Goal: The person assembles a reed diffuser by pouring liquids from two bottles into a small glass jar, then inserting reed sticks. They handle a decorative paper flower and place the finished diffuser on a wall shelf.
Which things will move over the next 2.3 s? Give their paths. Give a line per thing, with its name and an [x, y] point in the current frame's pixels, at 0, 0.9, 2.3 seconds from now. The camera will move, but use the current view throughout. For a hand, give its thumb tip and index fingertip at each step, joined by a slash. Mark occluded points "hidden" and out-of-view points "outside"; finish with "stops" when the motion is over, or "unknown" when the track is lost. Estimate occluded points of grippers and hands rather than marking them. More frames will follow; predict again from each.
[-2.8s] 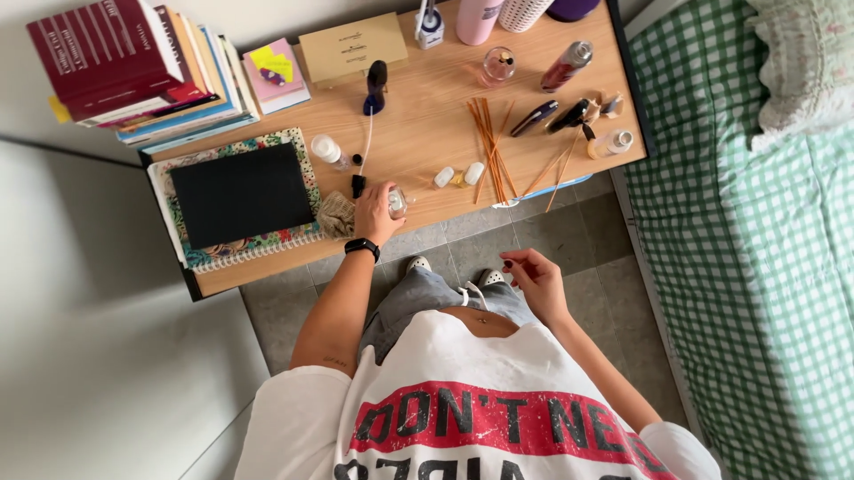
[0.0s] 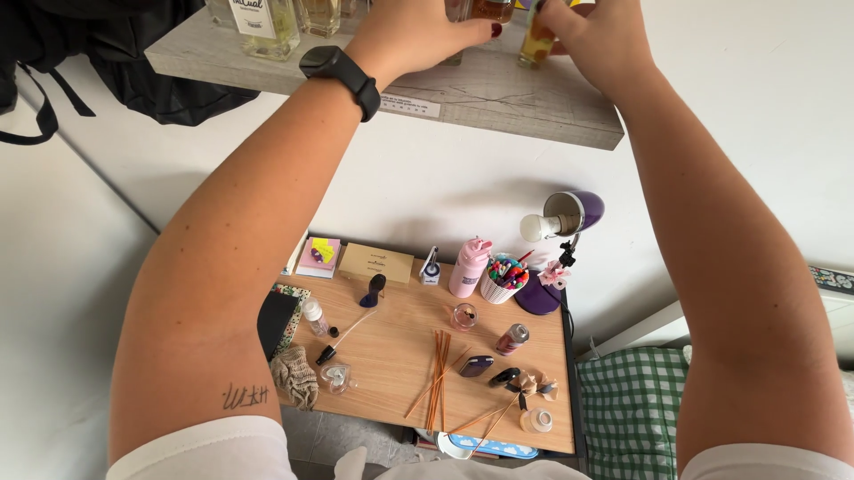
small yellow perfume bottle with white cap: [539, 37] [519, 27] [504, 26]
left hand: [492, 25]/outside [444, 9]/[455, 17] unknown
right hand: [546, 13]/outside [522, 13]/outside [512, 18]/outside

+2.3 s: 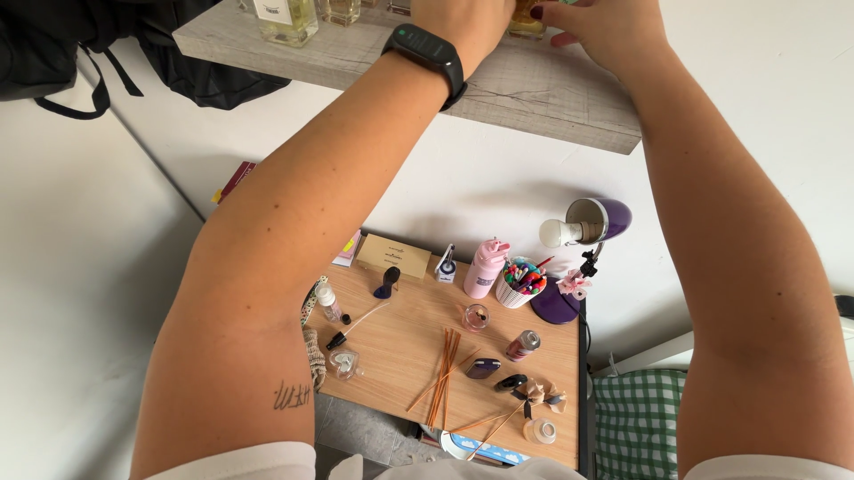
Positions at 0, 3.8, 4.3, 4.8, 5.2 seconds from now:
right hand: [537, 11]/outside [548, 16]/[536, 16] unknown

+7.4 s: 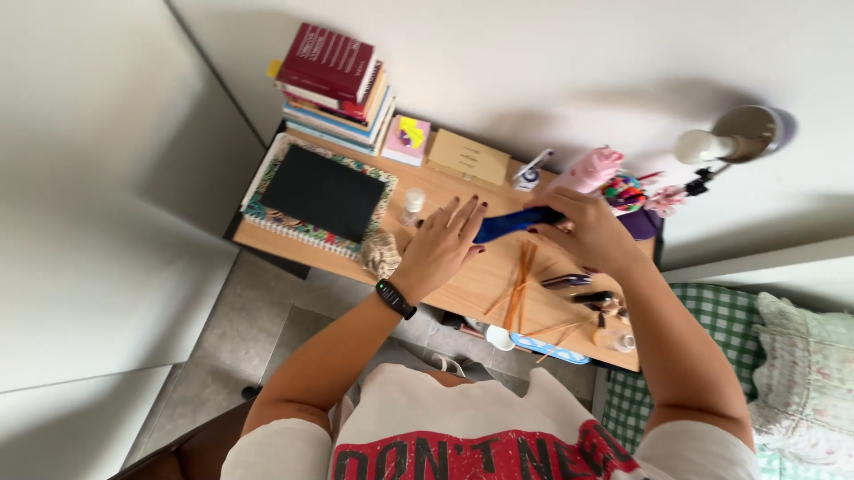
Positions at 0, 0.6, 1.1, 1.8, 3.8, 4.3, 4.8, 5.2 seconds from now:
tall dark blue perfume bottle: [514, 223] [613, 289] [510, 373] [397, 406] hidden hidden hidden hidden
left hand: [483, 247]/[485, 206] [544, 314]/[544, 321] [459, 345]/[457, 343] [355, 392]/[341, 355] unknown
right hand: [531, 227]/[526, 204] [629, 294]/[633, 272] [524, 373]/[526, 356] [424, 393]/[424, 372] outside outside outside [655, 298]/[617, 283]

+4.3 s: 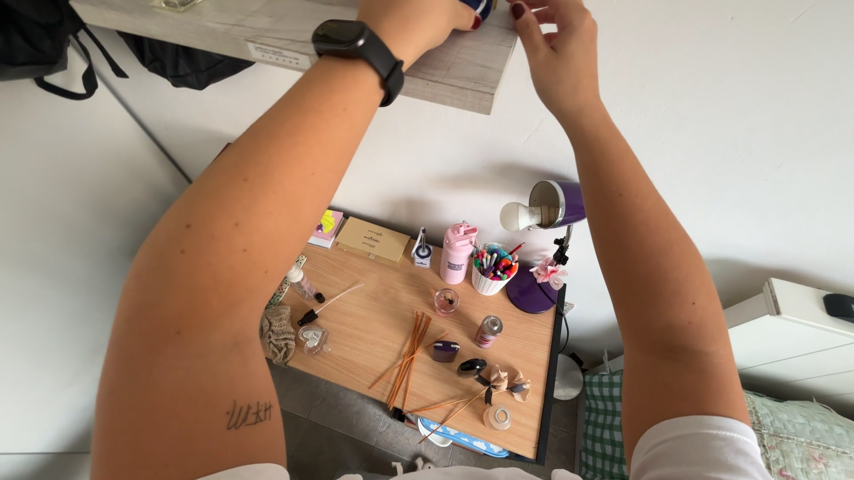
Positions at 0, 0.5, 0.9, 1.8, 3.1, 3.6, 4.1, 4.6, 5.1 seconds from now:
clear glass perfume bottle: [314, 339] [314, 339] [314, 339] [314, 339] [317, 344] [340, 419] outside [371, 359] [369, 342]
right hand: [520, 6]/[513, 6] [625, 143]/[620, 168] [437, 356]/[415, 344] outside [350, 472]/[352, 462] [299, 460]/[348, 428] outside outside outside/[462, 474]

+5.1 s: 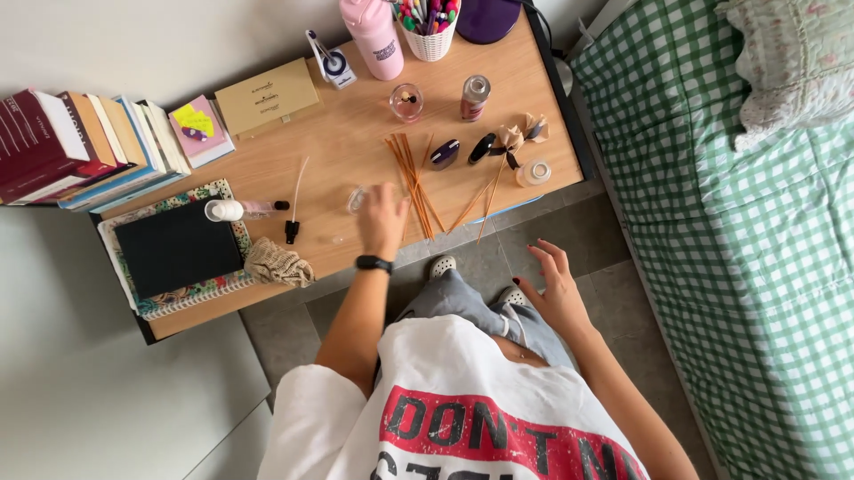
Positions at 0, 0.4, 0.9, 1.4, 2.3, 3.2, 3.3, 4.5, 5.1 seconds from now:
bunch of orange reed sticks: [414, 184] [410, 183] [401, 183] [411, 189] [466, 223] [531, 168] [533, 163] stops
left hand: [407, 202]/[391, 187] [415, 187]/[407, 189] [405, 187]/[398, 187] [431, 196]/[426, 191] [505, 227]/[508, 227] [539, 175]/[536, 172] [541, 176]/[528, 177] [456, 260]/[447, 265] [375, 219]/[365, 191]
right hand: [515, 279]/[530, 247] [523, 283]/[539, 253] [534, 285]/[545, 255] [522, 235]/[497, 227] [522, 218]/[506, 228] [524, 186]/[539, 165] [526, 187]/[540, 165] [438, 261]/[440, 243] [433, 264]/[433, 240]

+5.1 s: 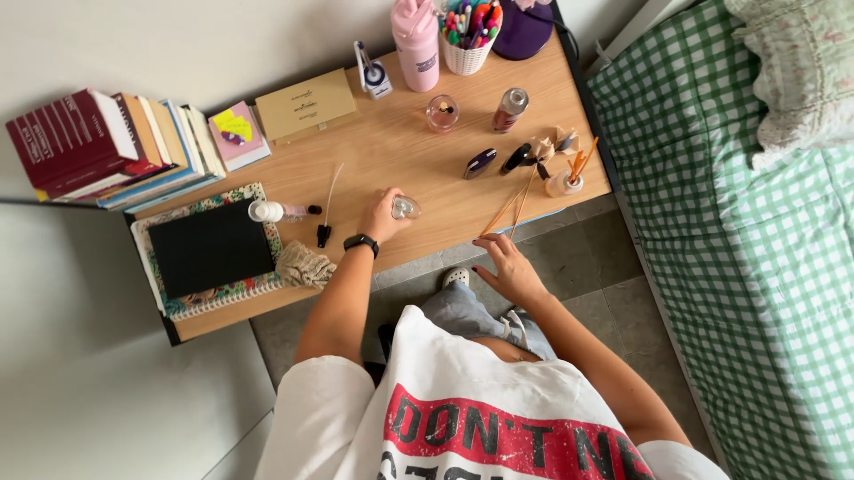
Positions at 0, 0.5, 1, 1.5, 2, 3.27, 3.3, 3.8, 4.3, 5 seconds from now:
clear glass perfume bottle: [403, 208] [489, 240] [553, 258] [634, 288] [680, 302] [723, 333] [723, 331] [707, 314] [702, 318] [752, 314]
bunch of orange reed sticks: [578, 165] [578, 165] [578, 165] [578, 165] [557, 170] [583, 158] stops
beige paper flowers on sticks with black ribbon: [551, 145] [551, 145] [551, 145] [551, 145] [551, 145] [551, 145] [551, 145] [550, 135] [566, 122] [698, 233]
left hand: [411, 224]/[402, 196] [503, 266]/[489, 229] [584, 290]/[557, 225] [567, 221]/[552, 184] [572, 206]/[548, 171] [572, 202]/[568, 167] [571, 203]/[566, 166] [520, 181]/[516, 180] [539, 161]/[533, 160] [593, 244]/[594, 244]
right hand: [474, 267]/[475, 243] [489, 251]/[501, 212] [529, 257]/[573, 234] [636, 308]/[622, 252] [684, 319]/[673, 262] [698, 326]/[725, 296] [698, 325]/[725, 295] [681, 311]/[707, 278] [678, 312]/[704, 283] [707, 319]/[732, 257]

